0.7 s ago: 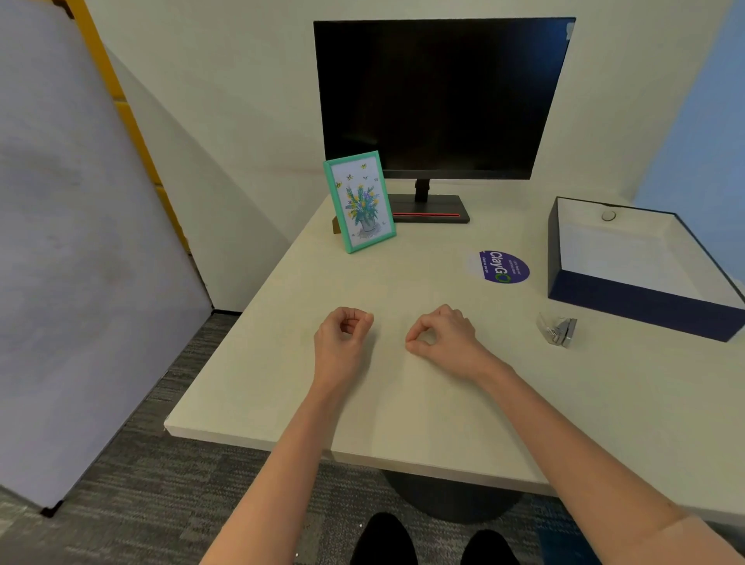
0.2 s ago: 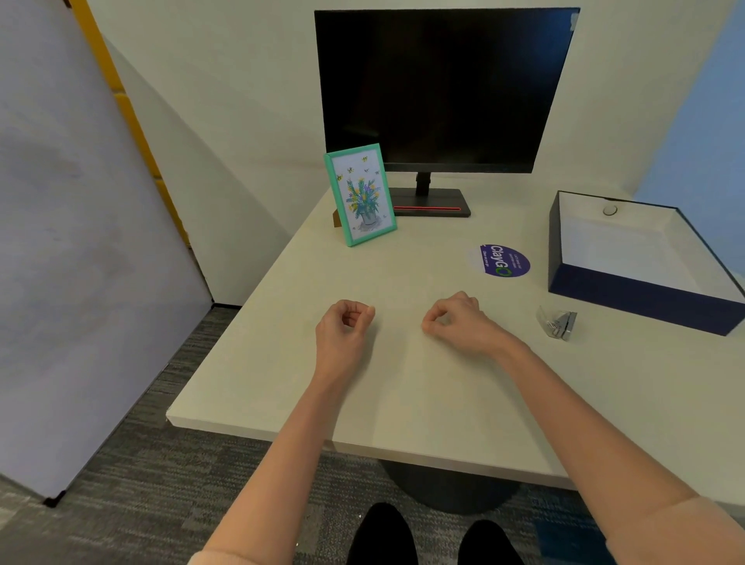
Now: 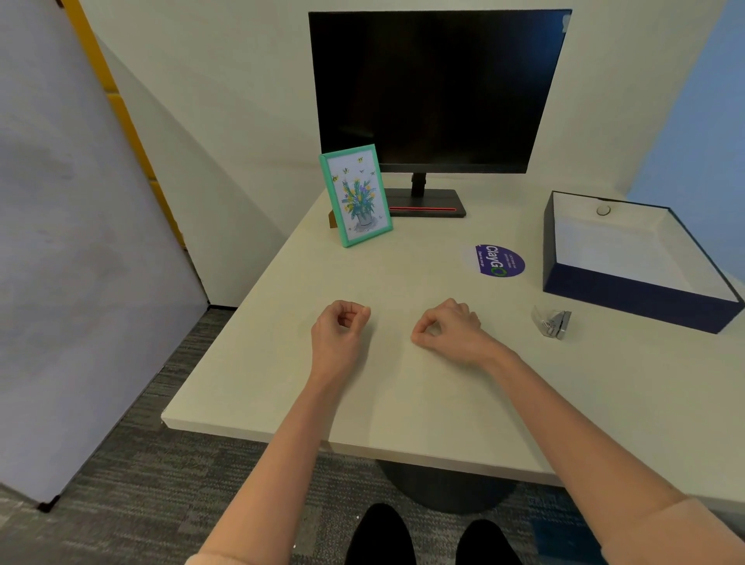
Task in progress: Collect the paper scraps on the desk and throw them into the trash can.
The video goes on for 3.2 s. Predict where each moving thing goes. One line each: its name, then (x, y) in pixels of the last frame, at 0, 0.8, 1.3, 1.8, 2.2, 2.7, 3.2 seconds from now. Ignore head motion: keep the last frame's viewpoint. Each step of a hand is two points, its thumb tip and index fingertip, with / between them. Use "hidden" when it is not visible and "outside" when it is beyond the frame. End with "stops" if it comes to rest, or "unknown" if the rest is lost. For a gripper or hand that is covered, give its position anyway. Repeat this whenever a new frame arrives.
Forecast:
tiny paper scraps: (353, 313) (352, 315) (531, 383) outside outside hidden hidden
tiny paper scraps: (413, 339) (411, 339) (578, 403) outside outside hidden hidden
left hand: (364, 306)/(364, 314) (366, 307)/(365, 315) (377, 308)/(376, 315) (711, 345)/(700, 349) outside outside outside
right hand: (412, 337)/(412, 336) (413, 334)/(413, 337) (482, 290)/(478, 293) outside outside outside outside

